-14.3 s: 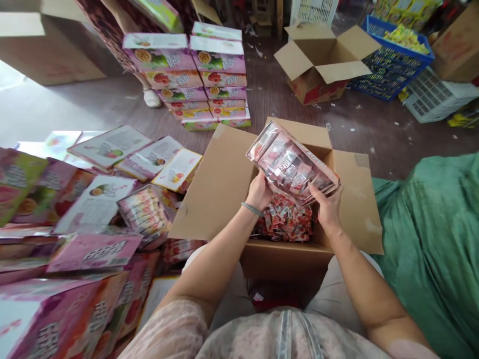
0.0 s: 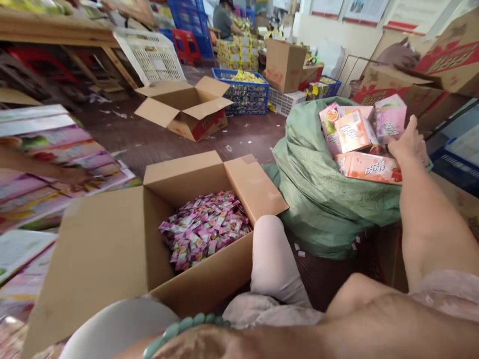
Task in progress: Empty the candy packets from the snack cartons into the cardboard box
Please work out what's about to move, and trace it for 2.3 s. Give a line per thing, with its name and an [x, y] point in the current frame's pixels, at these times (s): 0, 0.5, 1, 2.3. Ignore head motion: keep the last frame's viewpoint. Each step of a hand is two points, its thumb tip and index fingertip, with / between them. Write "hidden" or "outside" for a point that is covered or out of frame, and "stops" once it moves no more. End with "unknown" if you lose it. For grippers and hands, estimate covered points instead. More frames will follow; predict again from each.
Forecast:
right hand: [384, 137]/[415, 120] [368, 123]/[398, 101] [245, 224]/[247, 211] [190, 259]/[182, 254]

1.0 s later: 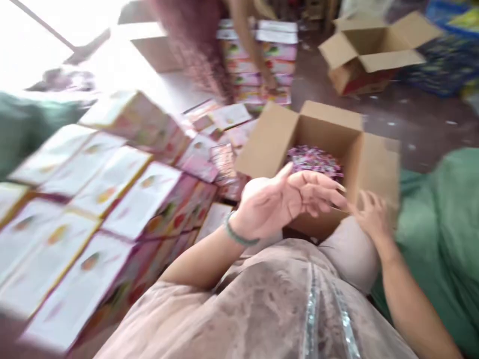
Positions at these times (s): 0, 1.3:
left hand: [299, 183]/[318, 195] [193, 167]/[194, 144]
right hand: [350, 203]/[357, 193] [320, 196]/[318, 188]

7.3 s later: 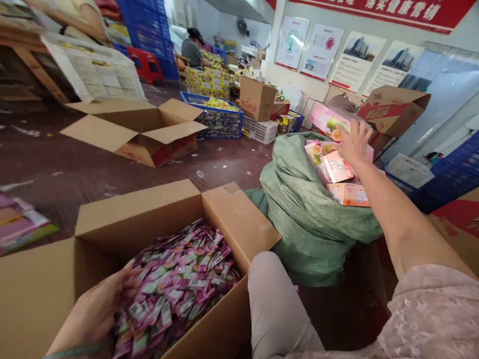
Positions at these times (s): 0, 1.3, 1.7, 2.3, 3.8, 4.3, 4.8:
pink passion-fruit snack carton: hidden hidden outside [108, 297] hidden [184, 260] [123, 240]

